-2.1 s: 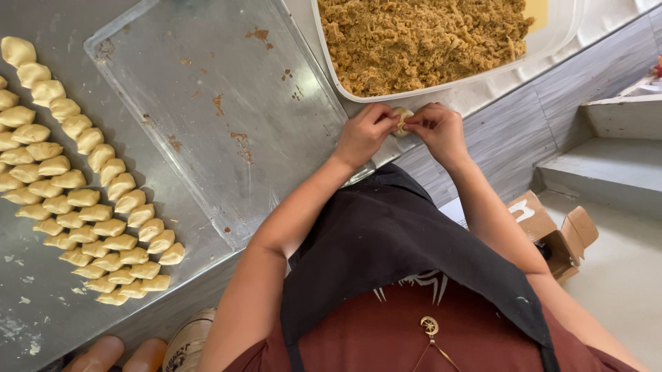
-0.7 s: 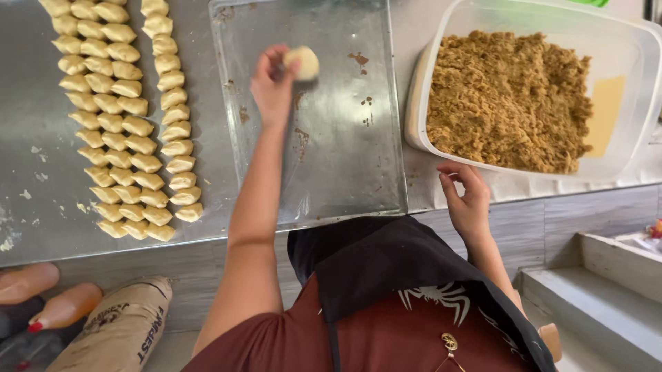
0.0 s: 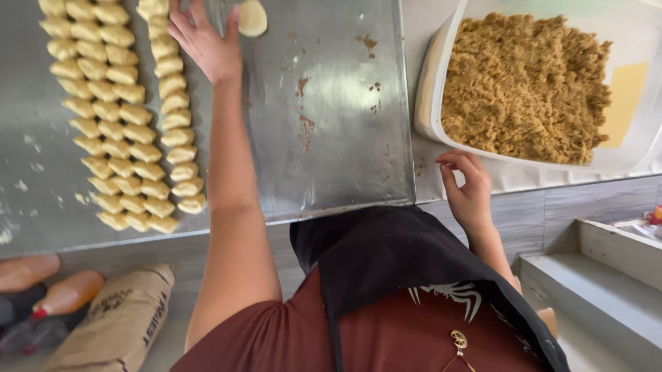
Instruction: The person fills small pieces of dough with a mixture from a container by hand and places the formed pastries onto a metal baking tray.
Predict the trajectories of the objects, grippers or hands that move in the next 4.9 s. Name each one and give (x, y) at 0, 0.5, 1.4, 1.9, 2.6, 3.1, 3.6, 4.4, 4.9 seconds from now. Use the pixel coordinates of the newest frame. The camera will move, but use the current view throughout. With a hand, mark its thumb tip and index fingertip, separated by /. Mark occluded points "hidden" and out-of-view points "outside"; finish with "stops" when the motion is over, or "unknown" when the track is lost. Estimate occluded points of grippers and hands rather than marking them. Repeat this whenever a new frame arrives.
pale dough piece: (192, 204) (197, 193) (322, 192) (428, 227) (530, 112) (507, 111) (497, 113) (503, 109) (486, 67)
left hand: (235, 13)/outside (208, 187)/(178, 193) (314, 208)/(304, 186) (418, 220)/(418, 208) (534, 114)/(529, 98) (519, 108)/(507, 97) (510, 111)/(499, 100) (514, 107)/(503, 95) (496, 71)/(481, 53)
right hand: (445, 166)/(442, 160) (370, 185)/(362, 182) (327, 201)/(322, 184) (438, 227)/(443, 217) (487, 136)/(475, 112) (480, 143)/(469, 120) (475, 145)/(464, 125) (472, 144)/(465, 131) (495, 136)/(497, 115)

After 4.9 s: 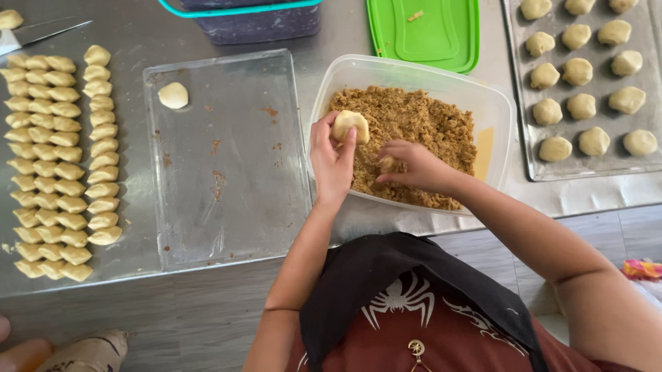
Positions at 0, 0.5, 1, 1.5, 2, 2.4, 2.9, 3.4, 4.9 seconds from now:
pale dough piece: (351, 127) (386, 126) (390, 126) (390, 123) (402, 143) (399, 138) (398, 130) (402, 126) (356, 205)
left hand: (352, 129)/(341, 117) (377, 129)/(380, 108) (382, 129)/(384, 109) (386, 130)/(383, 105) (401, 150)/(407, 127) (388, 141)/(398, 135) (384, 125)/(393, 119) (398, 136)/(398, 115) (354, 211)/(351, 192)
right hand: (380, 182)/(380, 165) (417, 136)/(403, 132) (407, 149)/(405, 108) (409, 151)/(403, 110) (414, 150)/(409, 131) (403, 146)/(408, 138) (406, 134)/(403, 117) (404, 140)/(411, 131) (358, 219)/(351, 198)

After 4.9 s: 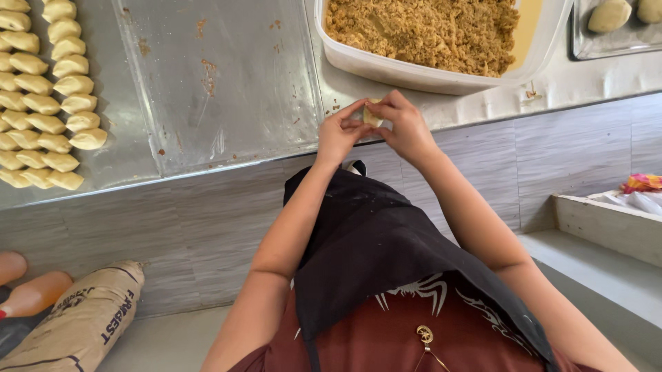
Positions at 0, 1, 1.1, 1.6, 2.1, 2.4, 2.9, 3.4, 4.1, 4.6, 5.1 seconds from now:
pale dough piece: (372, 114) (381, 88) (334, 68) (193, 6) outside outside stops
pale dough piece: (88, 139) (88, 139) (88, 139) (88, 139) (84, 107) (75, 112) (170, 31) (395, 12) outside outside outside
left hand: (370, 123)/(366, 101) (316, 103)/(319, 88) (272, 87)/(275, 74) (122, 108)/(103, 96) (139, 113)/(95, 98) (127, 122)/(100, 110) (216, 60)/(202, 59) (380, 29)/(368, 20) outside outside outside
right hand: (374, 132)/(367, 106) (384, 105)/(380, 78) (348, 87)/(346, 59) (214, 3)/outside (188, 8)/outside (152, 93)/(138, 73) (218, 78)/(215, 49) (407, 40)/(406, 30) (431, 48)/(420, 0) (414, 45)/(416, 11) (403, 34)/outside

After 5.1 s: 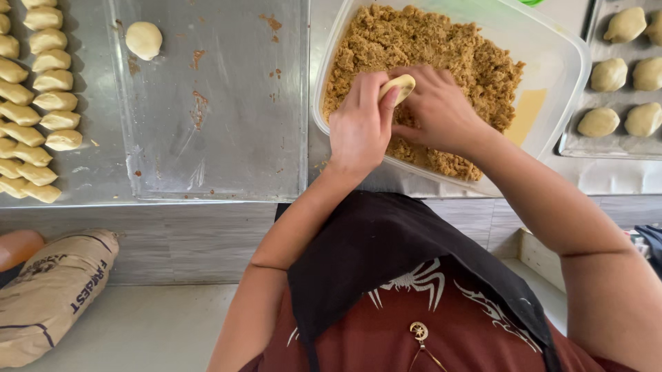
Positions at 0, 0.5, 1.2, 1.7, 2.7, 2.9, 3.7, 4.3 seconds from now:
pale dough piece: (399, 87) (382, 81) (388, 82) (388, 81) (389, 80) (391, 79) (369, 107) (424, 101)
clear plastic container of brown filling: (445, 88) (450, 91) (455, 129) (452, 135) (455, 130) (457, 131) (439, 130) (439, 130)
left hand: (398, 88)/(385, 85) (384, 79)/(371, 78) (389, 84)/(378, 79) (387, 84)/(376, 80) (388, 79)/(377, 62) (388, 77)/(377, 64) (366, 100)/(357, 94) (423, 106)/(427, 78)
right hand: (392, 128)/(396, 93) (388, 121)/(392, 102) (388, 145)/(405, 130) (406, 156)/(413, 141) (370, 166)/(361, 153) (377, 170)/(363, 154) (437, 132)/(435, 113) (451, 112)/(454, 98)

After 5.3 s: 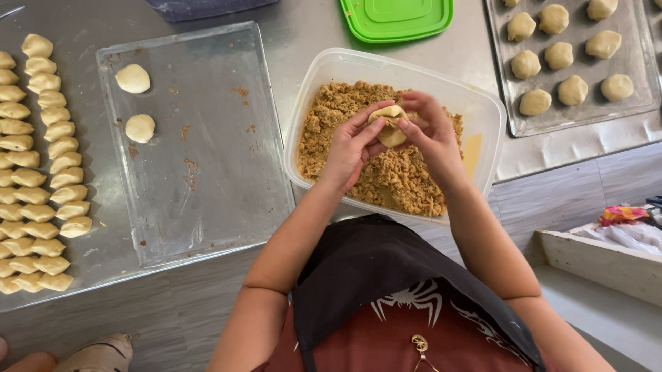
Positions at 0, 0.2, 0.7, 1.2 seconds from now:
pale dough piece: (390, 124) (392, 127) (402, 125) (398, 114)
left hand: (379, 120)/(389, 104) (391, 128)/(397, 109) (389, 131)/(406, 124) (386, 122)/(391, 92)
right hand: (399, 124)/(401, 101) (398, 129)/(391, 110) (407, 129)/(412, 126) (419, 110)/(409, 94)

